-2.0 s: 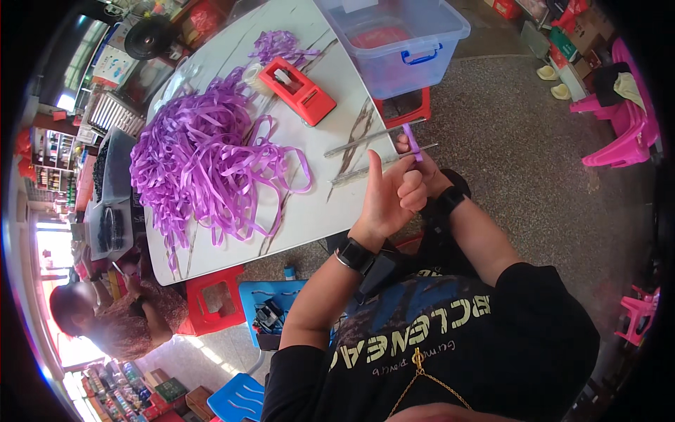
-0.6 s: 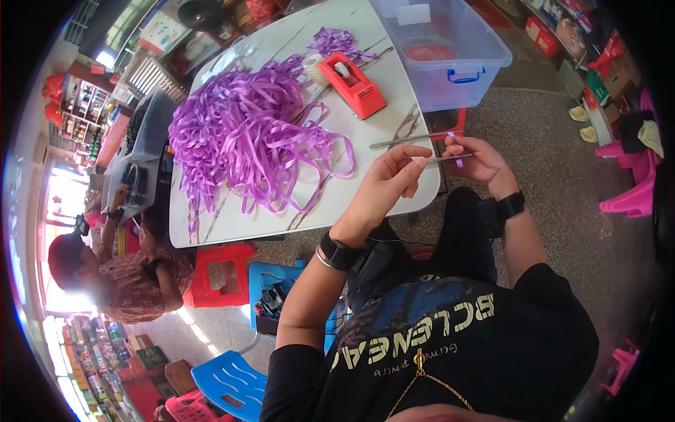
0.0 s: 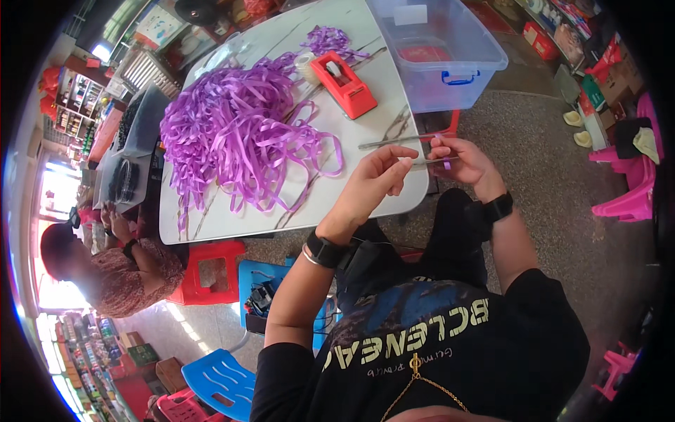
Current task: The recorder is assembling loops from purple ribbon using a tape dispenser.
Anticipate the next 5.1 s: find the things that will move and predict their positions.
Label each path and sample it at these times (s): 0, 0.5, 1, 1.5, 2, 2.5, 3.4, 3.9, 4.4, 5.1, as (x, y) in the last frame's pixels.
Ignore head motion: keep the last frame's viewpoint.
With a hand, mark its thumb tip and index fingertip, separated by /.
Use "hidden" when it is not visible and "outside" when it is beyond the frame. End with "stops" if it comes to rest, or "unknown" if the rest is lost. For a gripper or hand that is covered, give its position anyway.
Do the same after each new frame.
small wound purple ribbon bundle: (444, 154) (482, 176) (450, 160) (377, 51) hidden hidden hidden hidden hidden hidden
left hand: (410, 163)/(417, 158) (462, 171)/(467, 142) (437, 162)/(437, 156) (368, 54)/(365, 59) (35, 224)/(41, 136) (84, 303)/(69, 246) (99, 317)/(68, 260) (109, 301)/(78, 234) (449, 177)/(416, 87) (465, 176)/(459, 149)
right hand: (445, 138)/(440, 145) (482, 159)/(467, 173) (456, 147)/(443, 172) (457, 150)/(447, 145) (590, 147)/(603, 117) (645, 218)/(655, 203) unknown

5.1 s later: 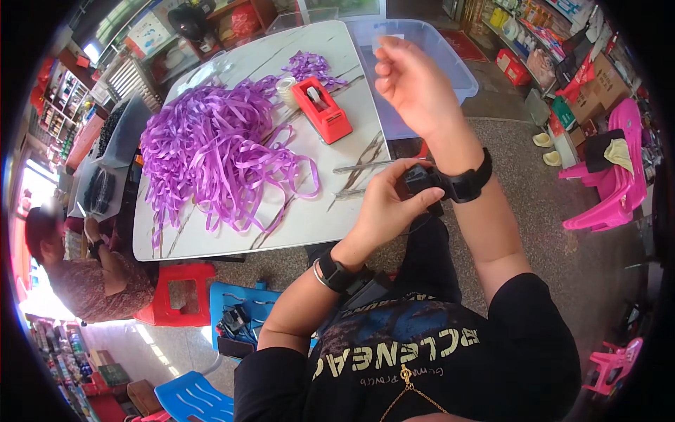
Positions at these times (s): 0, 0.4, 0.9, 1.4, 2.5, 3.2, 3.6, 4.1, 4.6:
purple ribbon loop: hidden hidden hidden hidden hidden hidden (308, 160) (326, 188) (354, 137)
left hand: (436, 194)/(431, 168) (434, 187)/(427, 166) (431, 200)/(429, 177) (427, 220)/(424, 190) (427, 225)/(431, 207) (283, 176)/(281, 164) (296, 181)/(296, 171) (323, 183)/(323, 152) (273, 169)/(271, 162)
right hand: (389, 50)/(383, 44) (379, 78)/(377, 69) (361, 124)/(360, 115) (366, 131)/(364, 125) (371, 123)/(368, 122) (368, 201)/(365, 202) (369, 205)/(365, 204) (350, 162)/(343, 165) (422, 112)/(403, 116)

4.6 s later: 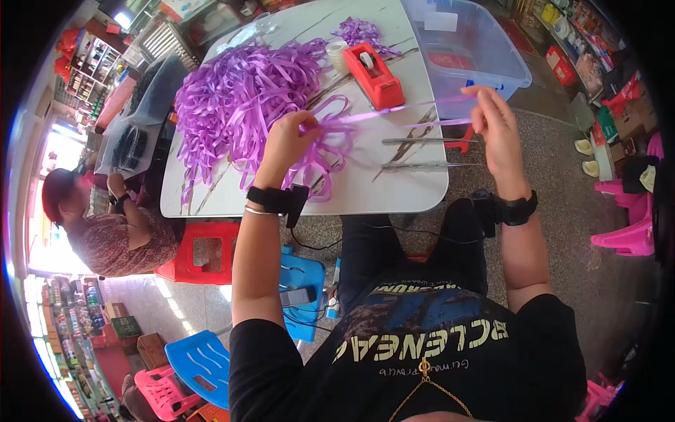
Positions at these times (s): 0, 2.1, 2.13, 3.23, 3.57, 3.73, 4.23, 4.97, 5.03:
purple ribbon loop: (406, 110) (493, 204) (487, 209) (489, 173) (472, 215) (465, 212) (460, 203) (466, 201) (466, 200)
left hand: (316, 133)/(315, 126) (493, 262)/(490, 264) (490, 215)/(486, 216) (447, 202)/(461, 202) (457, 207)/(463, 211) (459, 212)/(465, 213) (450, 216)/(458, 213) (440, 212)/(444, 213) (438, 214)/(440, 213)
right hand: (480, 94)/(460, 95) (496, 149)/(481, 151) (496, 151)/(480, 152) (538, 154)/(524, 148) (473, 209)/(470, 186) (470, 204)/(469, 191) (478, 197)/(475, 188) stops

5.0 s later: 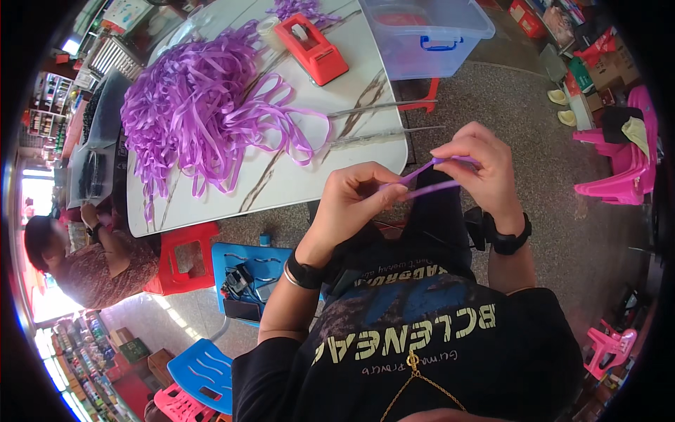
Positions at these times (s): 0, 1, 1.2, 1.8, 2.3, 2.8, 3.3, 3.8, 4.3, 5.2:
purple ribbon loop: (430, 170) (438, 161) (435, 139) (411, 135) (444, 163) (428, 177) (420, 189) (437, 180) (446, 102) (418, 129)
left hand: (399, 190)/(401, 188) (436, 175)/(443, 183) (436, 155)/(445, 156) (333, 110)/(358, 121) (364, 181)/(361, 196) (380, 178)/(382, 172) (402, 195)/(401, 191) (430, 174)/(430, 191) (414, 111)/(411, 94) (415, 101)/(406, 99)
right hand: (440, 166)/(441, 151) (447, 158)/(449, 146) (461, 154)/(460, 157) (470, 208)/(468, 204) (502, 164)/(507, 131) (476, 201)/(468, 177) (431, 189)/(430, 204) (446, 185)/(449, 182) (452, 112)/(445, 112) (425, 153)/(419, 152)

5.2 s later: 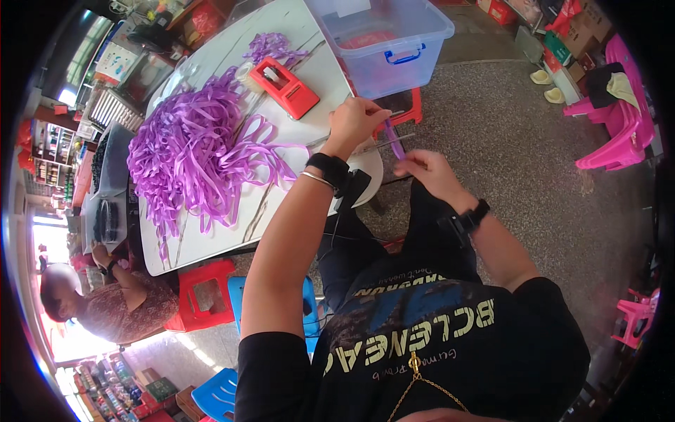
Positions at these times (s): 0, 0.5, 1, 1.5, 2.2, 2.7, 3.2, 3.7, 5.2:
purple ribbon loop: (394, 141) (413, 197) (414, 198) (418, 199) (373, 72) (391, 132) (403, 169) (394, 117) (393, 130)
left hand: (386, 115)/(379, 116) (384, 109)/(377, 110) (382, 108)/(374, 108) (384, 108)/(374, 108) (381, 114)/(375, 118) (386, 119)/(379, 116) (395, 135)/(381, 121) (377, 107)/(372, 111) (394, 129)/(382, 116)
right hand: (404, 162)/(400, 163) (440, 287)/(439, 282) (439, 291)/(429, 282) (449, 305)/(436, 289) (358, 4)/(339, 8) (378, 100)/(375, 108) (426, 223)/(413, 220) (406, 94)/(385, 87) (400, 144)/(399, 143)

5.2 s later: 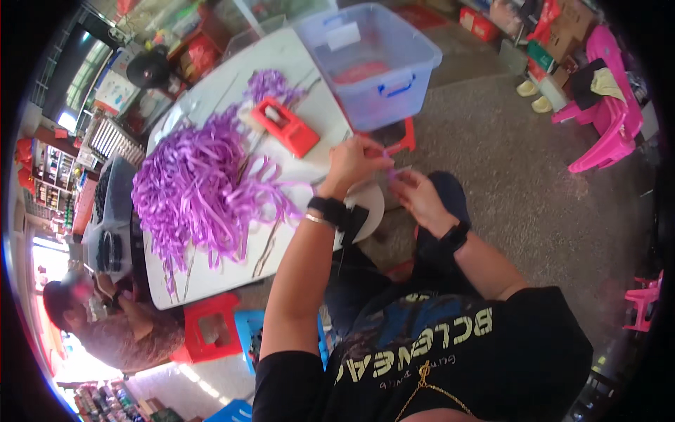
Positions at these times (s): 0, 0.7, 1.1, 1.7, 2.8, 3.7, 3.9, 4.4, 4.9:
purple ribbon loop: (389, 166) (385, 171) (386, 167) (387, 166) (388, 172) (392, 181) (391, 181) (388, 170) (393, 175)
left hand: (390, 165)/(379, 152) (372, 208)/(392, 207) (367, 183)/(407, 187) (347, 181)/(397, 183) (340, 184)/(389, 186) (340, 186)/(396, 179) stops
right hand: (397, 178)/(395, 177) (390, 187)/(387, 194) (394, 182)/(394, 189) (397, 181)/(395, 191) (283, 121)/(288, 125) (312, 142)/(316, 140) (313, 139)/(318, 136) (372, 156)/(384, 156) (389, 167)/(399, 162)

